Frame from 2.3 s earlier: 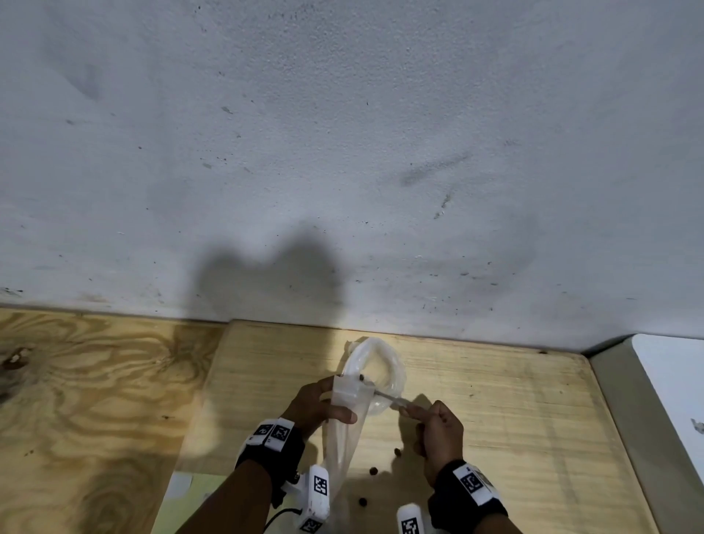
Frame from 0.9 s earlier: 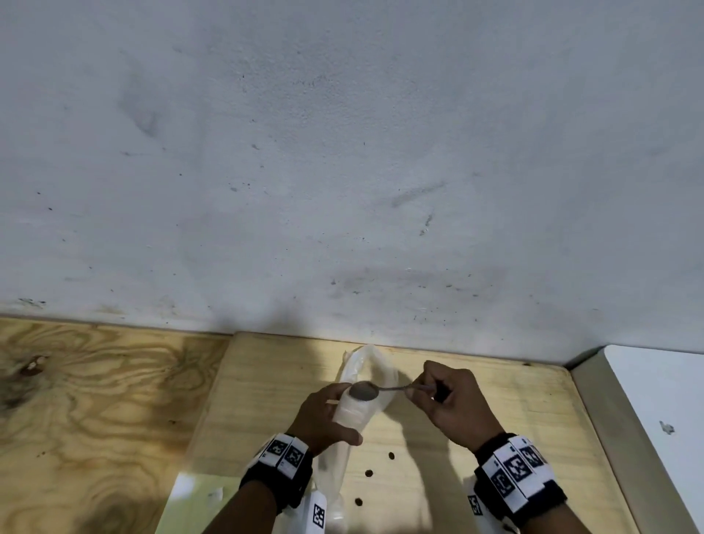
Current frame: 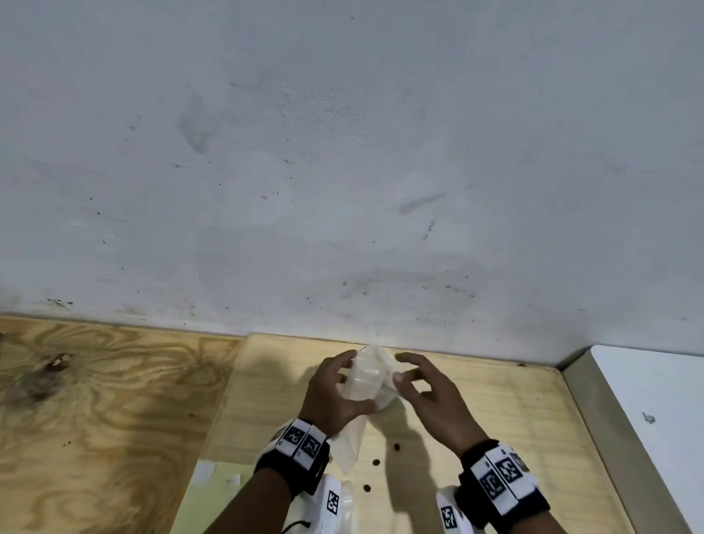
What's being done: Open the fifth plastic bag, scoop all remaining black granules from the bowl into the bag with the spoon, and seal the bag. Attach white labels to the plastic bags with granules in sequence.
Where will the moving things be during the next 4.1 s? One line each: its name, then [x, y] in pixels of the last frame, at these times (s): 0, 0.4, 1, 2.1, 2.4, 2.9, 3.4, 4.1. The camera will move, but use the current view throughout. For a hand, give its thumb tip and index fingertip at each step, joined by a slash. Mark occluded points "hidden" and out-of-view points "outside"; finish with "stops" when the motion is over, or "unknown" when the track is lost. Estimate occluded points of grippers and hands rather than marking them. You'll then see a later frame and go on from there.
clear zip bag with black granules: [357, 410] [378, 409] [381, 440] [242, 527] [172, 495] [171, 467] [180, 485] [176, 512]
small white label: hidden hidden hidden hidden hidden [218, 483] [199, 460] [190, 470]
left hand: [378, 408]/[357, 356] [366, 363]/[362, 352] [381, 386]/[382, 399] [227, 520]/[241, 475] [152, 501]/[163, 469] [155, 457]/[166, 439] [171, 464]/[176, 451] [182, 472]/[182, 459]
right hand: [394, 378]/[396, 364] [394, 371]/[408, 370] [403, 397]/[430, 408] [263, 530]/[261, 501] [244, 506]/[238, 498] [225, 481]/[228, 491] [204, 462]/[204, 471] [190, 471]/[225, 465]

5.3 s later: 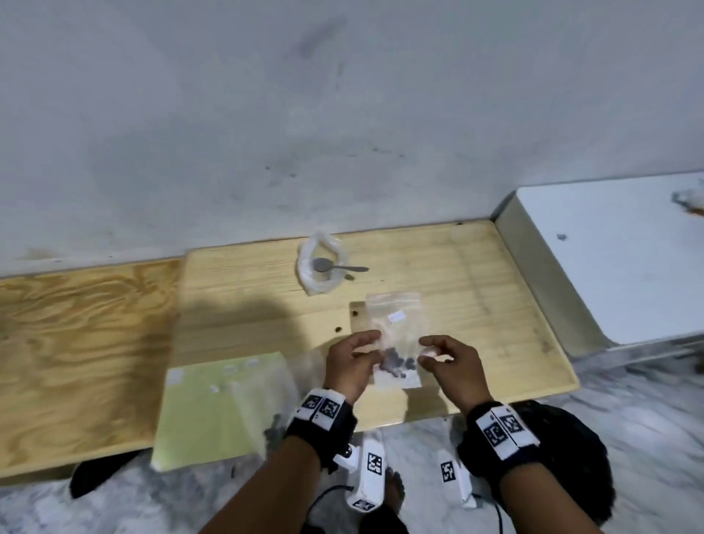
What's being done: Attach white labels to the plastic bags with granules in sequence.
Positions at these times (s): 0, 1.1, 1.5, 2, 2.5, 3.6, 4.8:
clear zip bag with black granules: [397, 340] [473, 343] stops
clear zip bag with black granules: [264, 405] [264, 405] [264, 405] [238, 412] [124, 381] [183, 398] [202, 396]
small white label: [396, 317] [467, 324] stops
small white label: hidden hidden hidden hidden [200, 390] [184, 365] [198, 362]
left hand: [379, 357]/[379, 334] [367, 347]/[369, 345] [249, 412]/[245, 413] [235, 406]/[234, 397] [120, 377]/[117, 367] [177, 377]/[175, 351] [192, 374]/[186, 350]
right hand: [419, 362]/[417, 347] [381, 380]/[380, 377] [285, 417]/[292, 402] [284, 405]/[271, 404] [203, 391]/[208, 386] [186, 359]/[194, 363] [209, 365]/[228, 361]

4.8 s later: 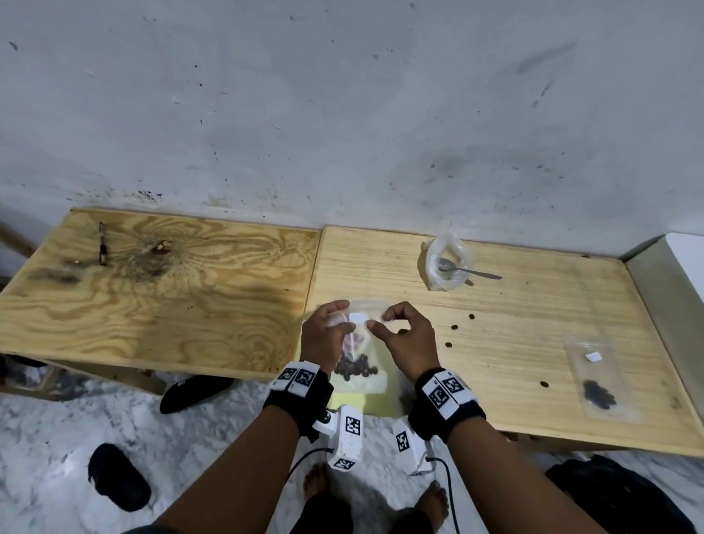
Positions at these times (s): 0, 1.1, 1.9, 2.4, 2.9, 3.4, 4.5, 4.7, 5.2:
clear zip bag with black granules: [359, 348] [606, 371] stops
clear zip bag with black granules: hidden [423, 386] [423, 386] [412, 389] [349, 340] [304, 326] [362, 359] [365, 361] [374, 360]
small white label: [357, 318] [608, 350] [601, 354] stops
small white label: hidden [354, 349] [354, 349] [354, 349] hidden hidden [361, 333] [366, 335] [375, 333]
left hand: [351, 327]/[349, 306] [599, 379]/[598, 359] [422, 355]/[427, 347] [391, 392]/[393, 384] [340, 336]/[343, 327] [296, 320]/[298, 312] [354, 330]/[357, 322] [358, 334]/[364, 325] [371, 338]/[373, 322]
right hand: [370, 323]/[386, 324] [617, 380]/[626, 370] [451, 391]/[457, 379] [422, 399]/[430, 381] [381, 345]/[383, 341] [356, 348]/[355, 354] [363, 331]/[391, 321] [371, 332]/[398, 328] [382, 335]/[404, 327]

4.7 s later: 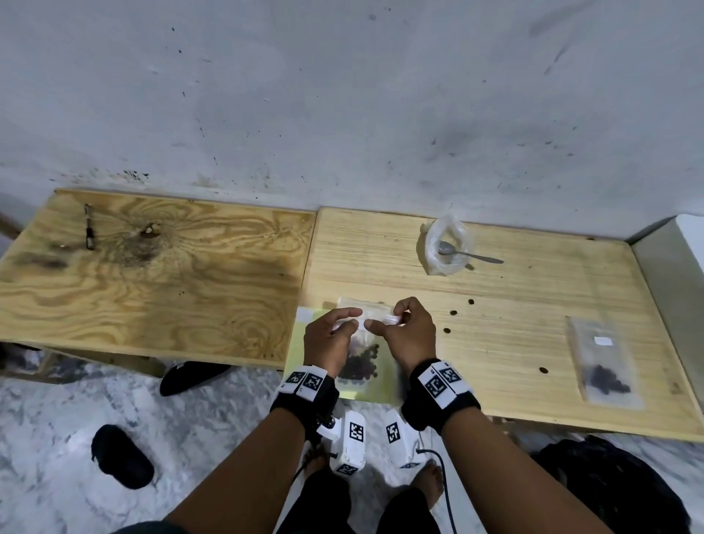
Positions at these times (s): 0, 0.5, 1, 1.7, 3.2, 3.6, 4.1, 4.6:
clear zip bag with black granules: [361, 349] [371, 348] [515, 338] [605, 361] stops
clear zip bag with black granules: hidden hidden hidden [435, 371] [378, 340] [319, 310] [324, 311] [360, 327]
small white label: [362, 323] [371, 321] [512, 310] [606, 338] stops
small white label: [360, 322] [360, 322] [360, 322] [360, 322] [360, 322] [360, 322] [366, 313] [358, 305]
left hand: [354, 322]/[360, 313] [367, 327]/[369, 309] [505, 342]/[503, 316] [603, 366]/[596, 349] [369, 336]/[370, 328] [309, 310]/[313, 302] [315, 307]/[318, 301] [348, 313]/[357, 292]
right hand: [367, 320]/[395, 316] [379, 324]/[401, 315] [530, 371]/[539, 359] [625, 381]/[631, 369] [399, 343]/[397, 333] [380, 322]/[384, 322] [371, 311]/[376, 318] [365, 305]/[365, 308]

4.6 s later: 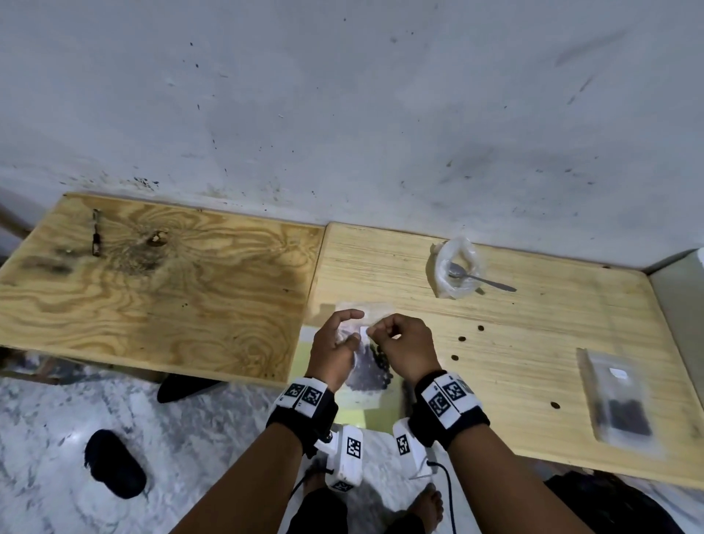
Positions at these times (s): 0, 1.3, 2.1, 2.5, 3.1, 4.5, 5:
clear zip bag with black granules: [366, 355] [395, 373] [618, 404] [620, 402] [626, 402] stops
clear zip bag with black granules: [423, 412] [423, 412] [423, 412] [423, 412] [429, 402] [310, 325] [312, 332]
small white label: [364, 330] [394, 345] [630, 381] stops
left hand: [354, 338]/[364, 316] [387, 353]/[388, 327] [607, 411]/[613, 391] [614, 405]/[613, 387] [431, 381]/[435, 369] [301, 325]/[304, 307] [300, 321]/[302, 309]
right hand: [372, 330]/[371, 334] [415, 355]/[427, 355] [644, 420]/[649, 413] [652, 416]/[660, 405] [458, 412]/[459, 395] [359, 348]/[362, 340] [365, 336]/[364, 340]

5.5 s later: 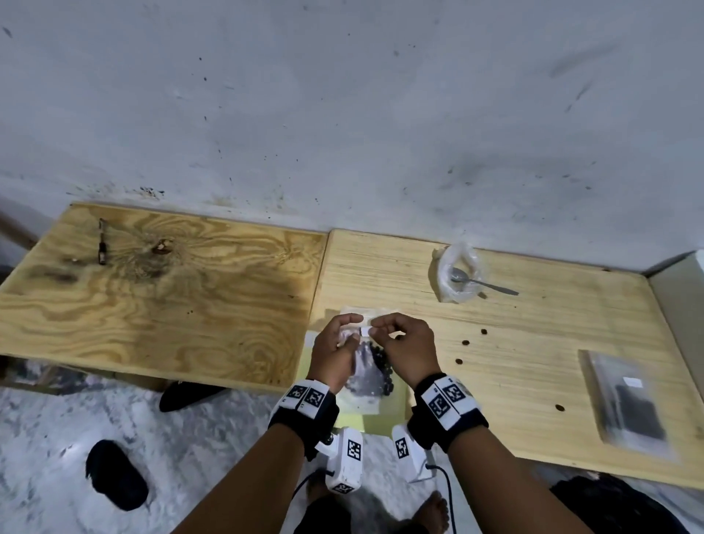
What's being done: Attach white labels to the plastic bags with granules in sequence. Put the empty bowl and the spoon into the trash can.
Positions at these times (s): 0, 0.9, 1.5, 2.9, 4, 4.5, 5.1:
metal spoon: [483, 283] [483, 283] [483, 283] [483, 283] [518, 262] [531, 280] [537, 284]
clear zip bag with black granules: [366, 361] [383, 379] [508, 370] [640, 392] stops
small white label: [365, 330] [380, 346] [509, 340] [636, 374] [636, 374] [636, 374] hidden
left hand: [354, 337]/[362, 321] [378, 351]/[379, 333] [502, 361]/[502, 337] [476, 277]/[483, 270] [439, 271]/[453, 261] [447, 271]/[457, 259] [449, 277]/[456, 265]
right hand: [373, 332]/[371, 326] [389, 348]/[413, 340] [530, 387]/[536, 380] [517, 294]/[527, 290] [542, 283]/[537, 283] [550, 298]/[541, 306] [562, 313]/[565, 310]

